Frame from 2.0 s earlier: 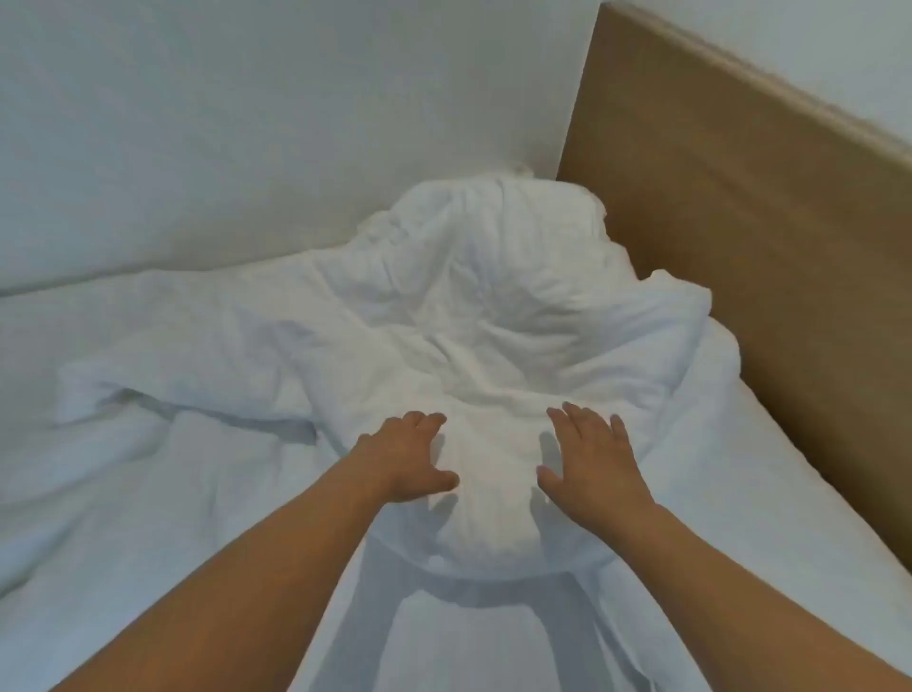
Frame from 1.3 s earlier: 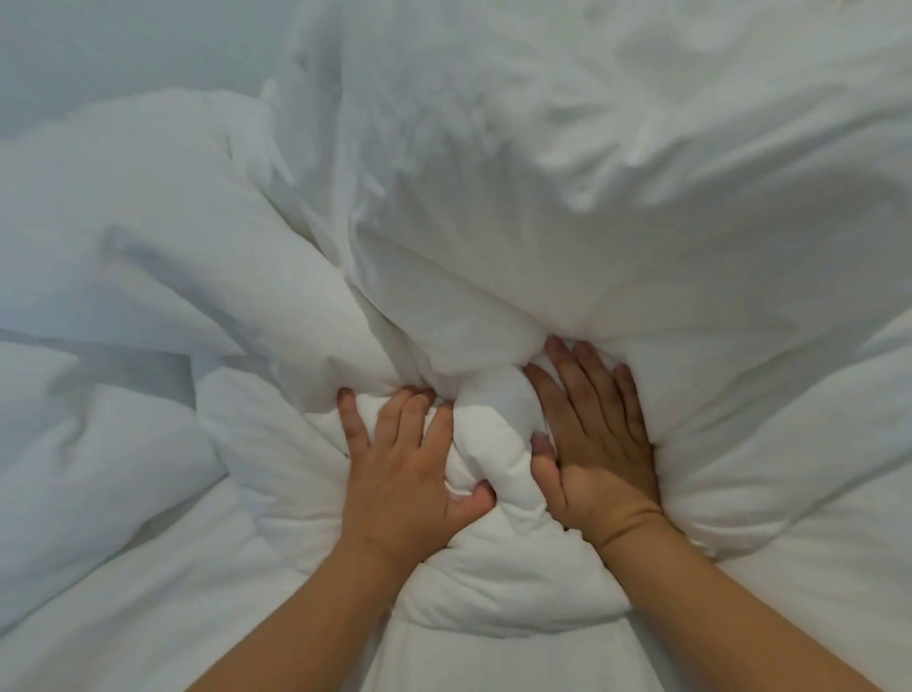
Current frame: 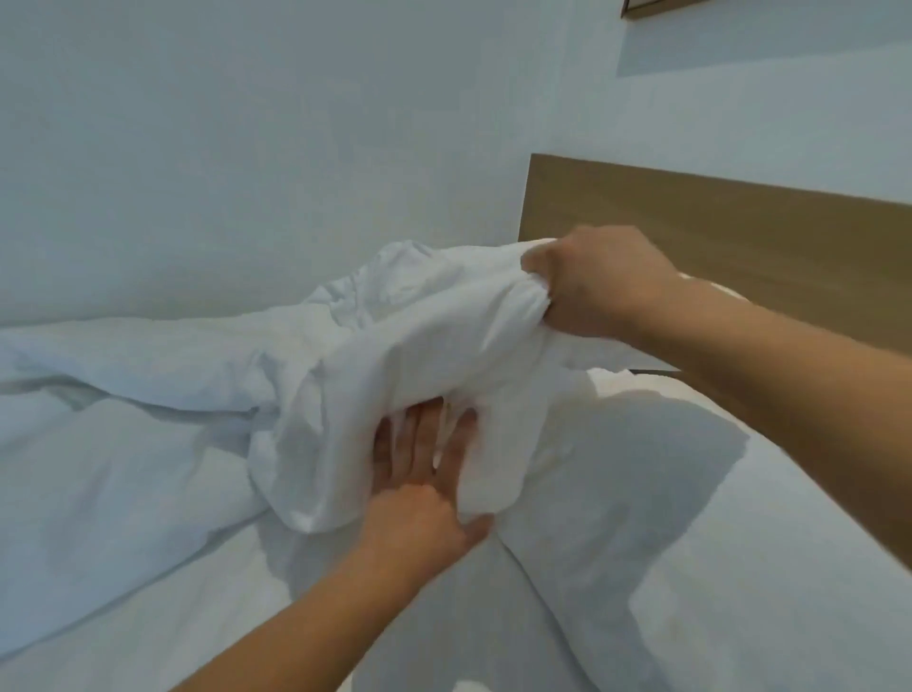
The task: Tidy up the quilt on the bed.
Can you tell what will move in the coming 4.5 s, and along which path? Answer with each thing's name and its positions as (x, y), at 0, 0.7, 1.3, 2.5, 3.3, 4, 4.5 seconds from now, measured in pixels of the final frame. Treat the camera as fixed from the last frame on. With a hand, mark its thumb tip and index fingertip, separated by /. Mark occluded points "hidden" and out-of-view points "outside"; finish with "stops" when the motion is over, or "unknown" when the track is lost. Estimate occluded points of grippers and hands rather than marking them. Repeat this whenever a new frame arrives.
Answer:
white quilt: (399, 357) (408, 448) (393, 639) (580, 642) (373, 571) (377, 563) (346, 603)
left hand: (485, 522)/(464, 418) (395, 466)/(367, 479) outside outside outside outside/(380, 690) outside
right hand: (545, 292)/(546, 287) (549, 457)/(543, 424) outside outside outside outside outside

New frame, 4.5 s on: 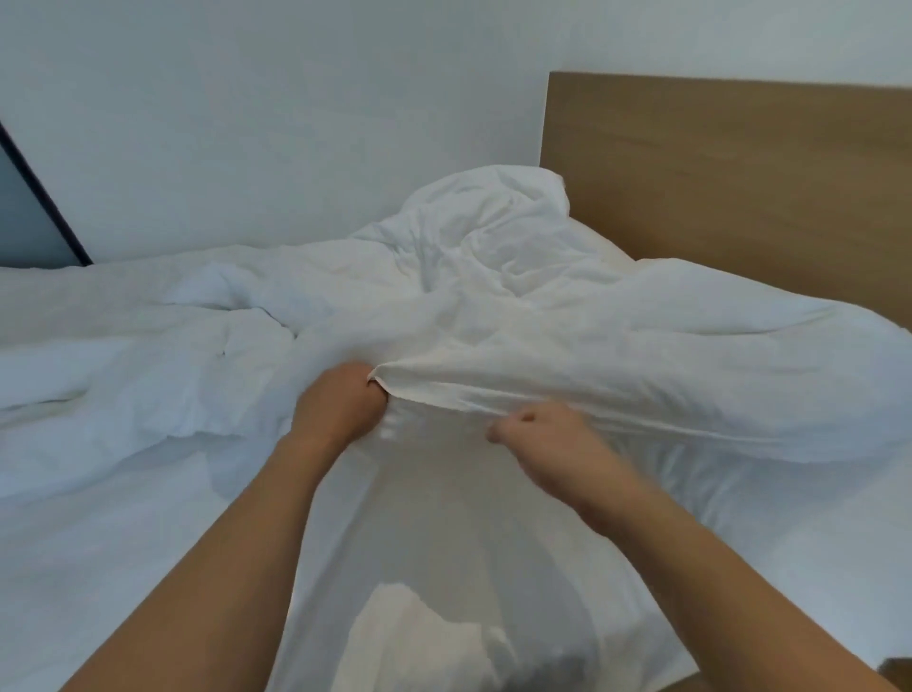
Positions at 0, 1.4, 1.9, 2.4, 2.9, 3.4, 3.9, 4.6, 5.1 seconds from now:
white quilt: (435, 328) (301, 370) (305, 402) (298, 374) (300, 377) (277, 384) (320, 420) (310, 450) outside
left hand: (376, 374)/(371, 391) (325, 530)/(312, 500) (309, 574)/(294, 523) (227, 471)/(233, 444) (192, 483)/(208, 458) (257, 537)/(269, 490) (262, 579)/(267, 569) (228, 611)/(244, 572) outside
right hand: (496, 423)/(501, 446) (446, 458)/(453, 443) (430, 480)/(441, 491) (301, 561)/(334, 428) (413, 454)/(420, 443) (365, 456)/(362, 433) (343, 606)/(340, 530) (331, 593)/(342, 534) outside

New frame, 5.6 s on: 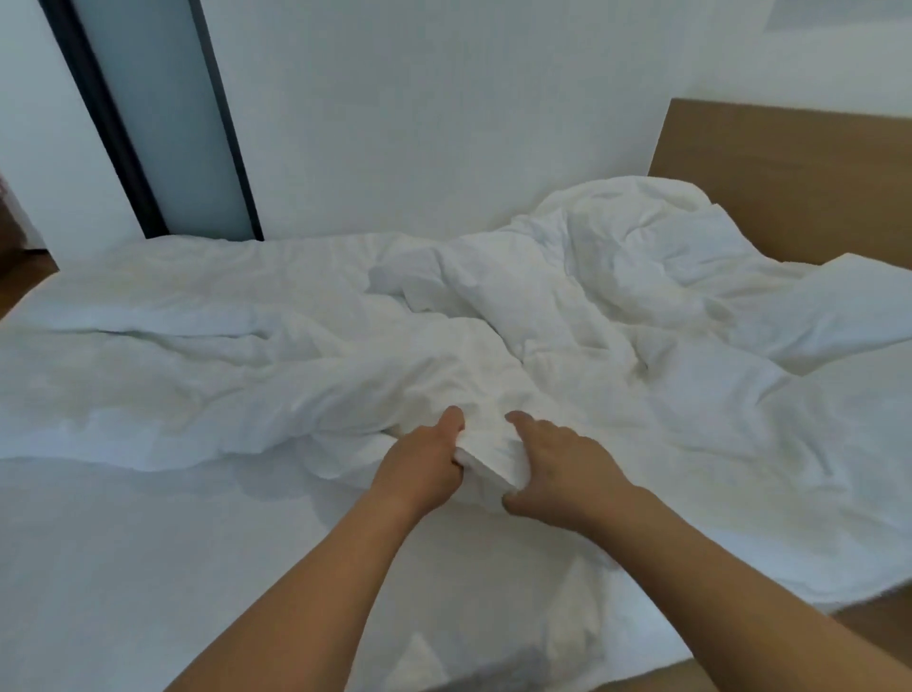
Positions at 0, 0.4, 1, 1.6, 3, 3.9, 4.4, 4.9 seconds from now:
white quilt: (484, 350) (473, 343) (284, 376) (253, 377) (179, 430) (109, 496) (133, 413) (111, 371)
left hand: (450, 448)/(454, 429) (388, 438)/(394, 422) (155, 527)/(152, 489) (160, 500)/(173, 474) outside outside (35, 453)/(24, 450) outside
right hand: (512, 493)/(513, 424) (542, 432)/(531, 421) (347, 445)/(336, 427) (300, 437)/(291, 428) (204, 455)/(215, 469) (4, 691)/(41, 681) (93, 404)/(109, 376) (118, 358)/(156, 340)

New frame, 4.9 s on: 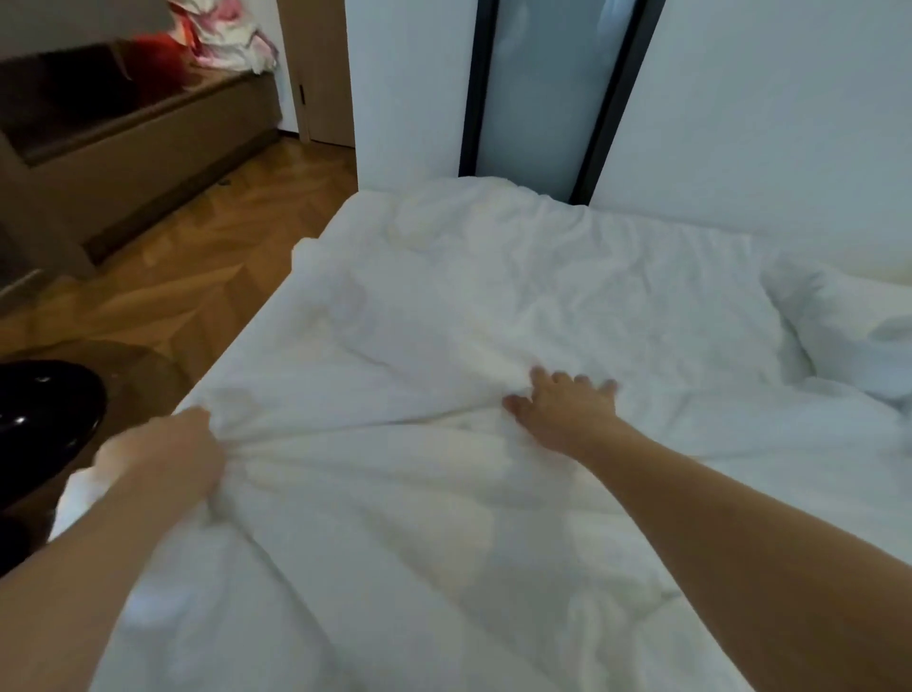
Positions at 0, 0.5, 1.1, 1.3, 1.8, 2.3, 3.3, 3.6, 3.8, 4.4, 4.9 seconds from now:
white quilt: (527, 442) (486, 327) (483, 282) (472, 273) (468, 272) (469, 270) (653, 332) (724, 364) (732, 360) (740, 358) (731, 359)
left hand: (199, 434)/(196, 413) (396, 213)/(354, 210) (395, 191)/(410, 170) (364, 210)/(364, 184) (424, 208)/(402, 194) (410, 216)/(403, 200) (602, 264)/(594, 244) (727, 315)/(706, 289) (716, 305)/(701, 280) (720, 303)/(697, 285) (721, 306)/(697, 287)
right hand: (508, 399)/(537, 371) (493, 274)/(521, 248) (490, 271)/(509, 259) (465, 239)/(479, 224) (476, 277)/(483, 258) (478, 282)/(484, 259) (736, 291)/(746, 282) (817, 319)/(843, 329) (808, 347)/(824, 342) (806, 355)/(824, 341) (804, 356)/(821, 343)

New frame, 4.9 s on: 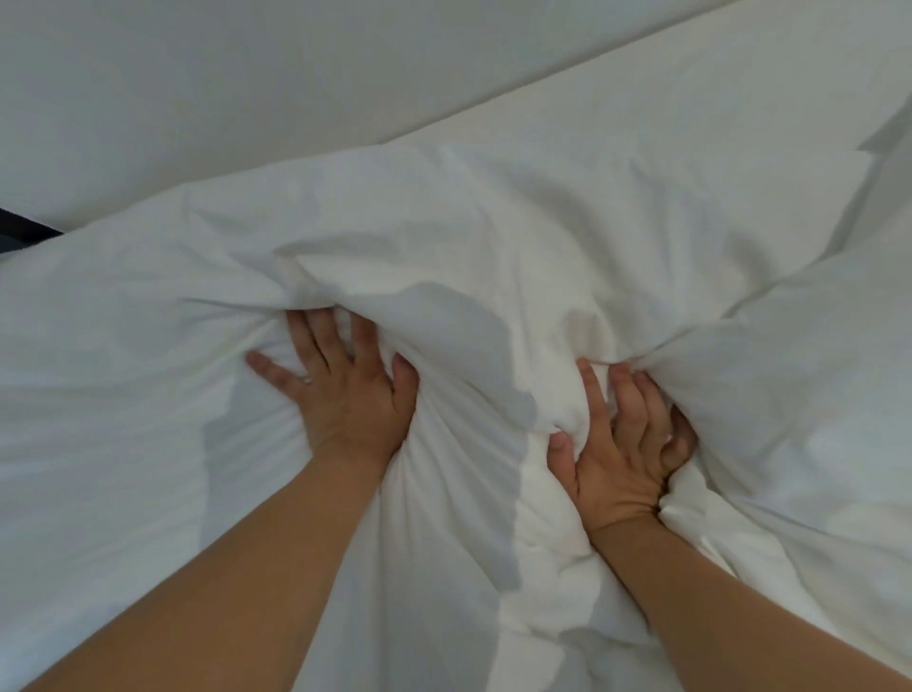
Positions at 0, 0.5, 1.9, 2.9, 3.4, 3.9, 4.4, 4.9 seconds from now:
white quilt: (470, 421) (529, 458) (729, 263) (753, 275) (753, 259) (838, 207) outside outside
left hand: (399, 355)/(355, 309) (412, 365)/(389, 352) (865, 228)/(820, 149) (765, 286)/(699, 252) (751, 296)/(708, 232) (780, 287)/(705, 267) outside outside
right hand: (562, 419)/(596, 359) (583, 437)/(586, 384) (885, 222)/outside (910, 215)/outside (900, 212)/outside outside outside outside

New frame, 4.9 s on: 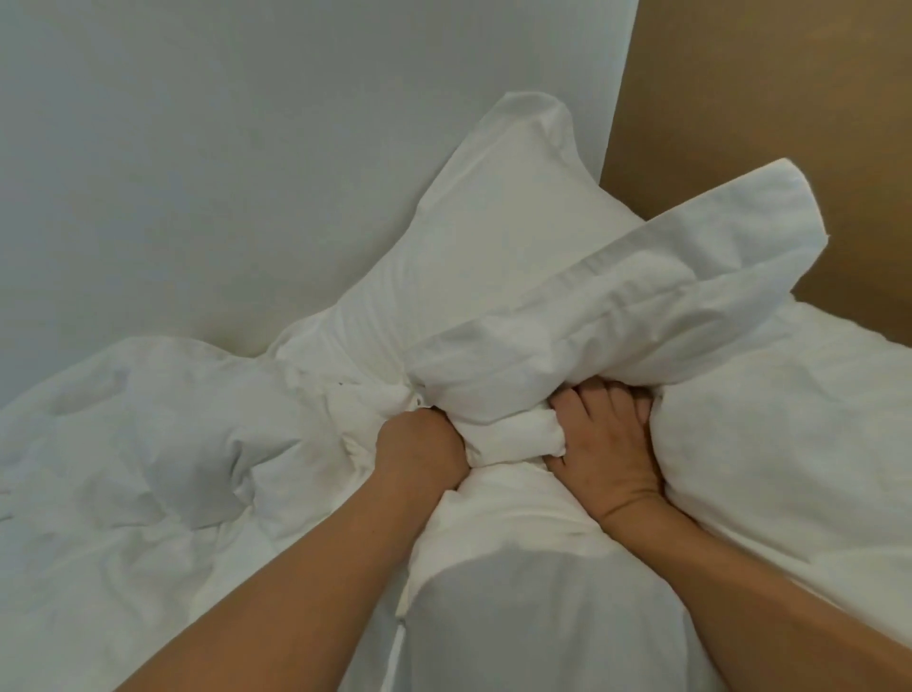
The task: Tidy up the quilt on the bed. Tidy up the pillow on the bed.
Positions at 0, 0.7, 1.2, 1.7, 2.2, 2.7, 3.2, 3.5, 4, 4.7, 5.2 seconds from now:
white quilt: (477, 492) (720, 300) outside hidden hidden hidden hidden hidden hidden hidden hidden

